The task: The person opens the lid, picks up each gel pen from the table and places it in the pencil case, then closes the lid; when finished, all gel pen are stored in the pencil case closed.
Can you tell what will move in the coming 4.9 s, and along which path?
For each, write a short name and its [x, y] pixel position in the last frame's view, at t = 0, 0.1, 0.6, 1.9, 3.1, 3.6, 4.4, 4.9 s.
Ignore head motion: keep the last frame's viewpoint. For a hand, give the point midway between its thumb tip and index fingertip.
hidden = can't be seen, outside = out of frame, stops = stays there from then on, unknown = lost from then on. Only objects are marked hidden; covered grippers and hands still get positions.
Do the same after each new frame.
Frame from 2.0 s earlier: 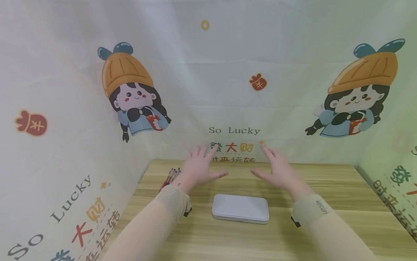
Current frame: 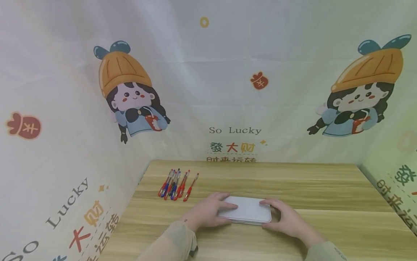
left hand: [229, 208] [229, 208] [228, 207] [221, 178] [169, 169] [162, 178] [163, 184] [162, 182]
right hand: [252, 208] [252, 208] [251, 209] [258, 198] stops

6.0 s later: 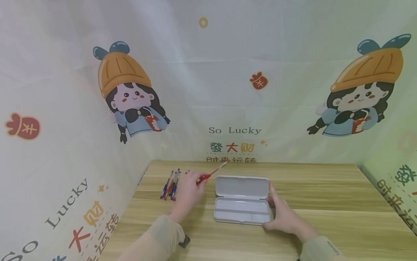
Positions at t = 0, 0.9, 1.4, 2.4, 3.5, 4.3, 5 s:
red gel pen: [211, 174] [234, 193] [237, 198] [238, 203] [236, 206] stops
left hand: [203, 174] [221, 191] [223, 195] [224, 198] [194, 170] [171, 174] [163, 182]

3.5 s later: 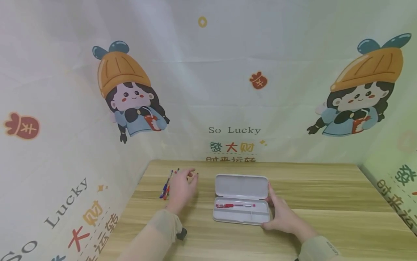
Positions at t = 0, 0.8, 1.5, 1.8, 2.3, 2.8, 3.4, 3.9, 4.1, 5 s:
blue gel pen: [166, 184] [166, 184] [166, 184] [167, 184] [169, 183] [175, 179] [208, 176] [228, 184] [233, 191] [238, 208]
left hand: [193, 170] [170, 174] [163, 182] [164, 185] [165, 184] [170, 179] [200, 175] [215, 183] [220, 189] [227, 202]

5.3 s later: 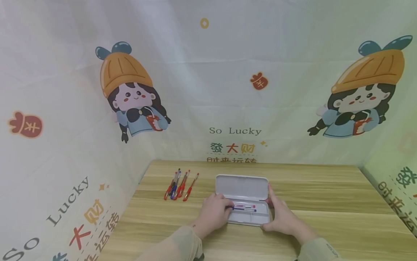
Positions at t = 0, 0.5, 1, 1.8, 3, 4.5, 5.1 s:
red gel pen: [171, 186] [171, 186] [171, 186] hidden [171, 185] [188, 176] [212, 180]
left hand: [226, 203] [226, 202] [213, 182] [175, 172] [168, 184] [186, 176] [204, 180]

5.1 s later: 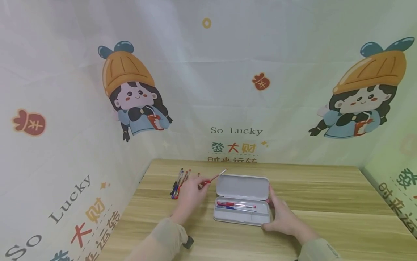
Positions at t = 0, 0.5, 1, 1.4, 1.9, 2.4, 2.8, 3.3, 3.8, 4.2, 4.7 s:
red gel pen: [213, 179] [227, 190] [236, 200] [238, 206] stops
left hand: [205, 179] [216, 189] [224, 197] [226, 200] [227, 201] [221, 194] [205, 182] [186, 175] [175, 177] [171, 181] [172, 183]

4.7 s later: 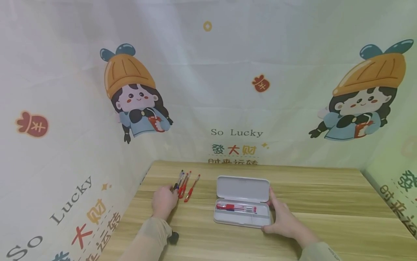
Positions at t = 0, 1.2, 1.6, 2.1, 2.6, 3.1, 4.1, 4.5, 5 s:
black gel pen: [177, 183] [190, 178] [205, 178] [227, 187] [236, 196] [238, 205] stops
left hand: [172, 185] [185, 181] [199, 180] [214, 186] [221, 194] [224, 198] [218, 187] [200, 176] [181, 176]

